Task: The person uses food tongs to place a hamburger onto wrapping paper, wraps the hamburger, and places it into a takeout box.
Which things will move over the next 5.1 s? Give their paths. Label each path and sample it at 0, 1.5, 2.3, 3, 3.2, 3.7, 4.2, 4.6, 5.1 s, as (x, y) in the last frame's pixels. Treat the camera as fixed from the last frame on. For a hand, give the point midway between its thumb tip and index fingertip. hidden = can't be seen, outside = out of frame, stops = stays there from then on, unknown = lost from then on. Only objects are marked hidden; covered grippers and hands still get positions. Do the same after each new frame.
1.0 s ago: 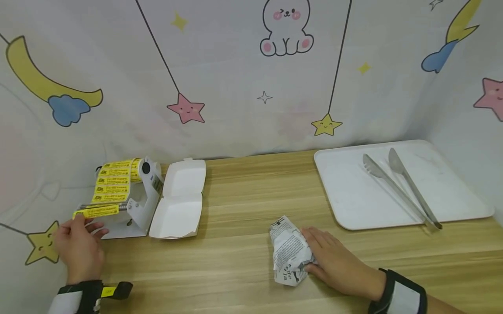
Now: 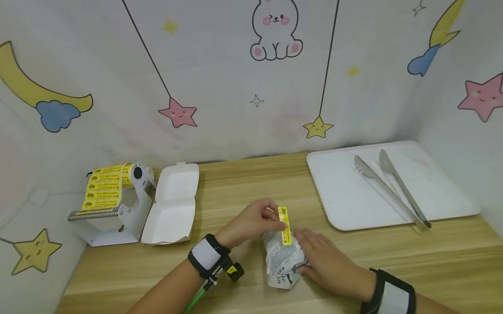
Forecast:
yellow sticker label: (284, 225) (280, 226) (281, 238) stops
paper-wrapped hamburger: (284, 258) hidden (286, 259) (282, 256) (282, 257) (286, 255) (284, 255) (284, 251) (271, 259)
left hand: (277, 221) (274, 224) (281, 239) (277, 230) (275, 229) (262, 220) (268, 250) (269, 249) (248, 238)

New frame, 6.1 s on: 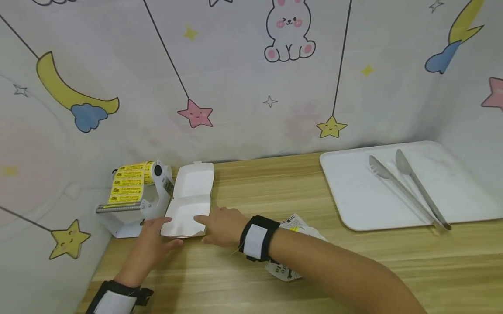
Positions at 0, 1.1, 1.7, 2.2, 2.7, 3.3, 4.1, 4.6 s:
yellow sticker label: (294, 229) (294, 229) (294, 229) (294, 229) (307, 231) (310, 235) (280, 222) (253, 239)
paper-wrapped hamburger: (294, 242) (294, 242) (294, 242) (306, 240) (314, 246) (313, 248) (281, 237) (253, 252)
clamshell takeout box: (191, 201) (218, 237) (250, 249) (260, 247) (257, 224) stops
left hand: (174, 230) (195, 281) (231, 300) (252, 259) (294, 242) (296, 245) (271, 238) (249, 251)
right hand: (196, 229) (227, 283) (268, 308) (296, 256) (310, 238) (310, 243) (284, 231) (257, 247)

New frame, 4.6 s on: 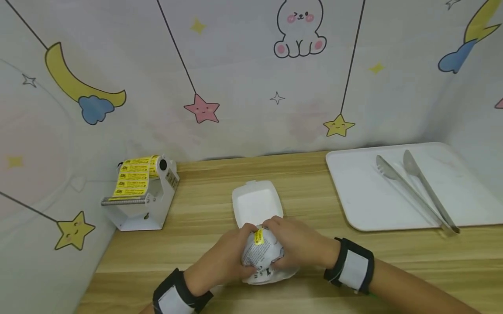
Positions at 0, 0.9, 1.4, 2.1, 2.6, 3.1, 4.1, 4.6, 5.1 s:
paper-wrapped hamburger: (263, 250) (273, 253) (274, 254) (273, 253) (272, 253) (271, 248) (268, 252) stops
clamshell takeout box: (260, 222) (260, 222) (260, 222) (260, 222) (260, 222) (260, 222) (262, 225) (266, 222) (268, 232)
left hand: (254, 248) (257, 252) (257, 252) (258, 252) (258, 249) (258, 244) (239, 208) (230, 196) (239, 215)
right hand: (261, 244) (272, 245) (280, 247) (284, 249) (283, 247) (292, 232) (274, 205) (281, 191) (285, 212)

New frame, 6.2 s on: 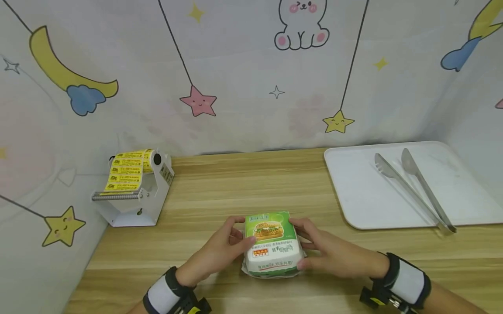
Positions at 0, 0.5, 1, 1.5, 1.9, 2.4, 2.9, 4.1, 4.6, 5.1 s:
clamshell takeout box: (270, 244) (271, 244) (270, 242) (271, 238) (271, 236) (273, 236) (271, 235) stops
left hand: (247, 227) (248, 232) (248, 241) stops
right hand: (287, 239) (286, 239) (288, 241) (288, 235) (286, 236) (286, 232) (286, 235) (279, 243) (270, 240) (271, 239)

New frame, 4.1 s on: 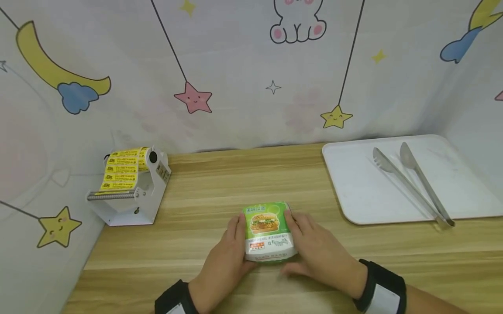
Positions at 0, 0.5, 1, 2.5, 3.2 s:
left hand: (247, 237) (247, 236) (247, 236) (251, 231) (249, 228)
right hand: (277, 240) (268, 238) (269, 236) (265, 237) (264, 237)

